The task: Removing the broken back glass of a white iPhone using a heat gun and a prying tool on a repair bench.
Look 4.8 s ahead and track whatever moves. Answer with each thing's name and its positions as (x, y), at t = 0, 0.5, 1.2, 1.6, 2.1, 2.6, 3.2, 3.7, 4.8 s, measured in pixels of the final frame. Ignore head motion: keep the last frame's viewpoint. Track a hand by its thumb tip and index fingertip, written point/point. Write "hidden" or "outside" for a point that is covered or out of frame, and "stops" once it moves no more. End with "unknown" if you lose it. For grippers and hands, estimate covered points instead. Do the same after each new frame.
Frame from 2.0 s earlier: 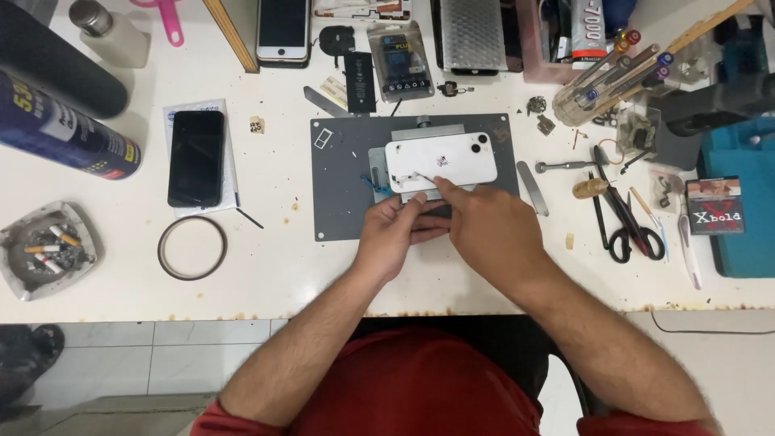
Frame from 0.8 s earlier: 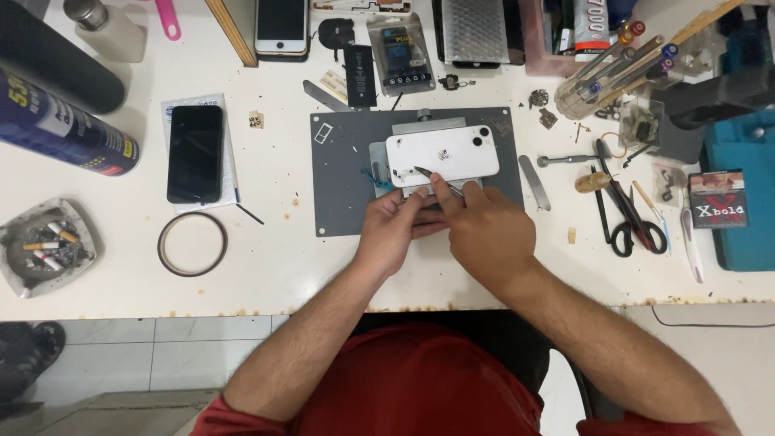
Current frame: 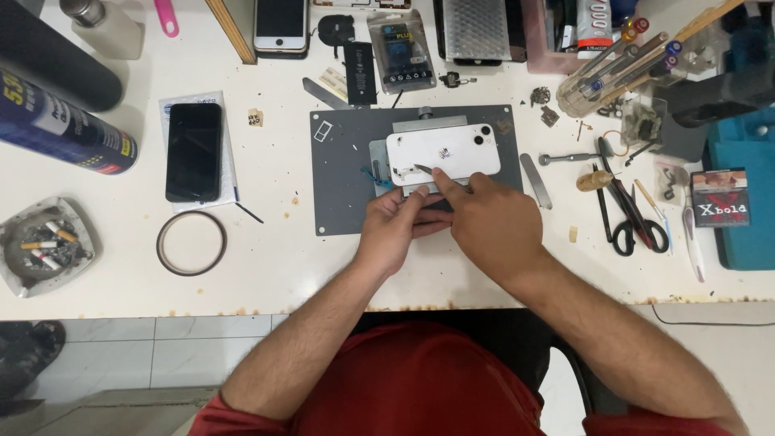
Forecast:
metal craft knife: (430, 171) (433, 169) (428, 171) (428, 170) (430, 172) (442, 183) (443, 181) (431, 170) (476, 159)
right hand: (465, 203)/(446, 179) (468, 188)/(449, 175) (459, 210)/(443, 179) (458, 205)/(446, 178) (462, 205)/(447, 177) (454, 210)/(440, 183) (460, 208)/(441, 181) (464, 199)/(448, 179) (486, 167)/(483, 151)

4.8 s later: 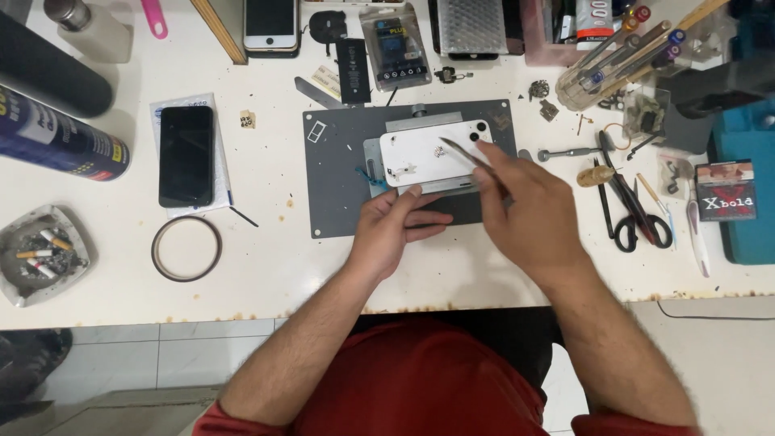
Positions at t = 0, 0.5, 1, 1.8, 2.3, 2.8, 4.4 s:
metal craft knife: (472, 159) (675, 167) (587, 150) (453, 163) (450, 160) (449, 159) (544, 138)
small wooden-handled tool: (595, 176) (595, 176) (551, 151) (447, 168) (444, 167) (443, 164) (500, 153)
right hand: (483, 166)/(480, 150) (595, 172)/(641, 168) (532, 163)/(557, 133) (435, 166)/(444, 156) (432, 167)/(442, 154) (432, 166)/(441, 156) (501, 150)/(510, 138)

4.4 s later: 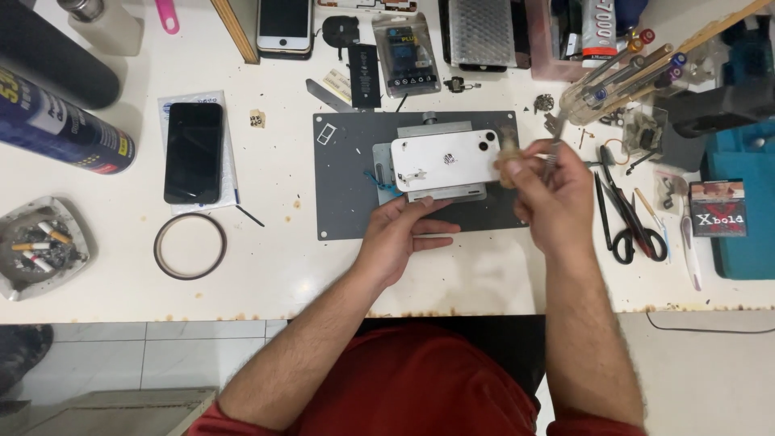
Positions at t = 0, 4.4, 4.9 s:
small wooden-handled tool: (510, 163) (581, 190) (581, 190)
right hand: (511, 161)/(520, 150) (702, 425)/(700, 426) unknown

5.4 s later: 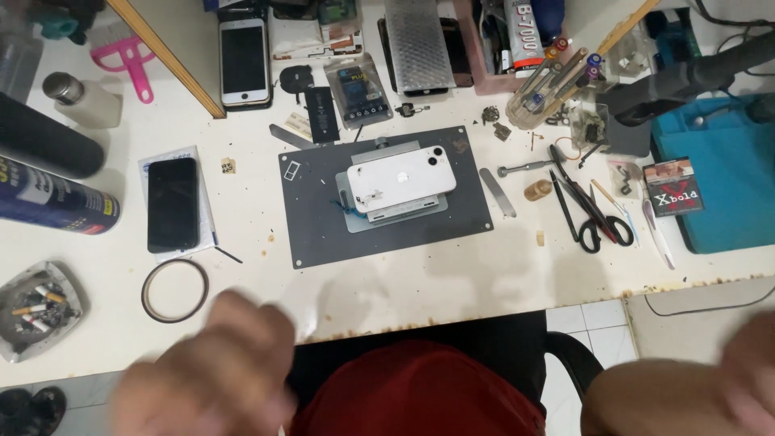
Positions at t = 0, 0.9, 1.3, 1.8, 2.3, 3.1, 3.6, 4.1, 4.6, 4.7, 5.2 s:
left hand: outside/(217, 435) (384, 209)/(399, 217) (386, 209)/(400, 220) (384, 209)/(399, 219) (386, 211)/(401, 219) stops
right hand: outside (419, 205)/(413, 191) (422, 205)/(412, 193) (423, 206)/(412, 195) (429, 211)/(413, 202) (429, 212)/(410, 203) (431, 209)/(407, 198) (430, 215)/(413, 205) (430, 222)/(417, 204) stops

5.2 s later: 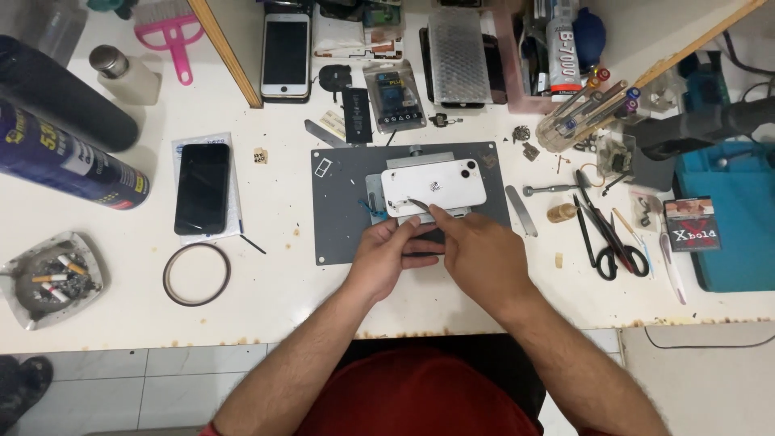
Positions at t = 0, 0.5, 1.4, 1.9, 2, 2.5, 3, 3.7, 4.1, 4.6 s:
right hand: (454, 233)/(440, 215) (448, 236)/(436, 213) (451, 225)/(437, 209) (451, 222)/(435, 211) (451, 221)/(437, 213) (450, 221)/(436, 213) (455, 223)/(440, 209) (448, 232)/(433, 206) (451, 224)/(434, 205) (448, 215)/(429, 204)

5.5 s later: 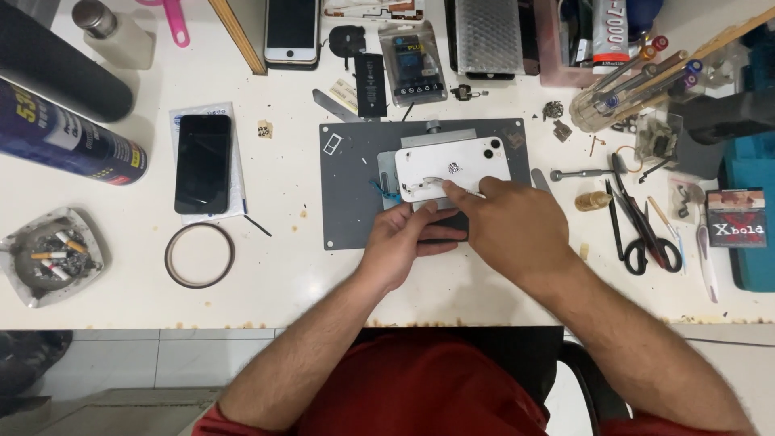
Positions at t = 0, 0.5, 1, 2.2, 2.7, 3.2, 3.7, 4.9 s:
metal craft knife: (440, 182) (441, 184) (440, 186) (439, 185) (442, 189) (451, 193) (448, 194) (438, 183)
right hand: (479, 205)/(458, 198) (484, 200)/(460, 192) (480, 205)/(456, 194) (480, 218)/(456, 192) (477, 223)/(461, 196) (476, 222)/(457, 192) (467, 220)/(445, 193) (474, 201)/(452, 189)

